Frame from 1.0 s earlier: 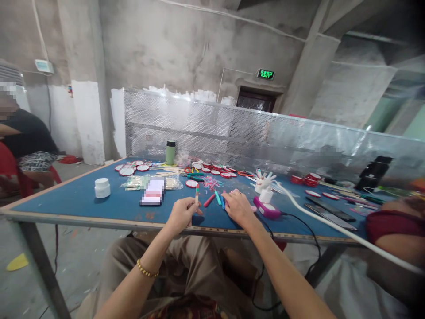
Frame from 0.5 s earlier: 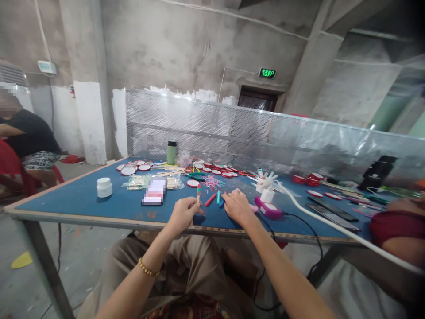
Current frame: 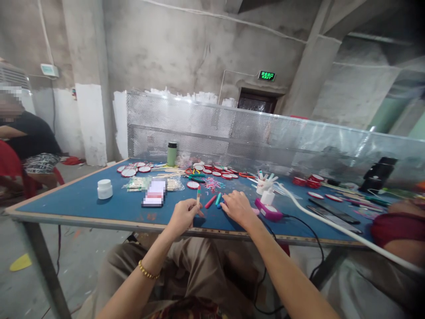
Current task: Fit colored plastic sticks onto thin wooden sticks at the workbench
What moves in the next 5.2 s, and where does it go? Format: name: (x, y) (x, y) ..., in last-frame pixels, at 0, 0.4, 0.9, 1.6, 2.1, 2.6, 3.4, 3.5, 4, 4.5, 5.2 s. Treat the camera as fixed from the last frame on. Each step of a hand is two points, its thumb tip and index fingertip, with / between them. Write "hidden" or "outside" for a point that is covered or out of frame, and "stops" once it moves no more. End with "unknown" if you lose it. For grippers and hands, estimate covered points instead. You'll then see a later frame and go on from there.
red plastic stick: (211, 201) (208, 205) (230, 202) (210, 202) (210, 202) (210, 202) (210, 202) (210, 202) (210, 202) (210, 202) hidden
right hand: (221, 203)/(224, 201) (208, 203)/(210, 205) (226, 198)/(223, 199) (223, 193)/(219, 192) (222, 201)/(224, 205) (226, 196)/(222, 199) (226, 191)/(224, 194) (227, 194)/(225, 196) (227, 199)/(226, 202) (222, 200)/(222, 201) (210, 197)/(208, 199)

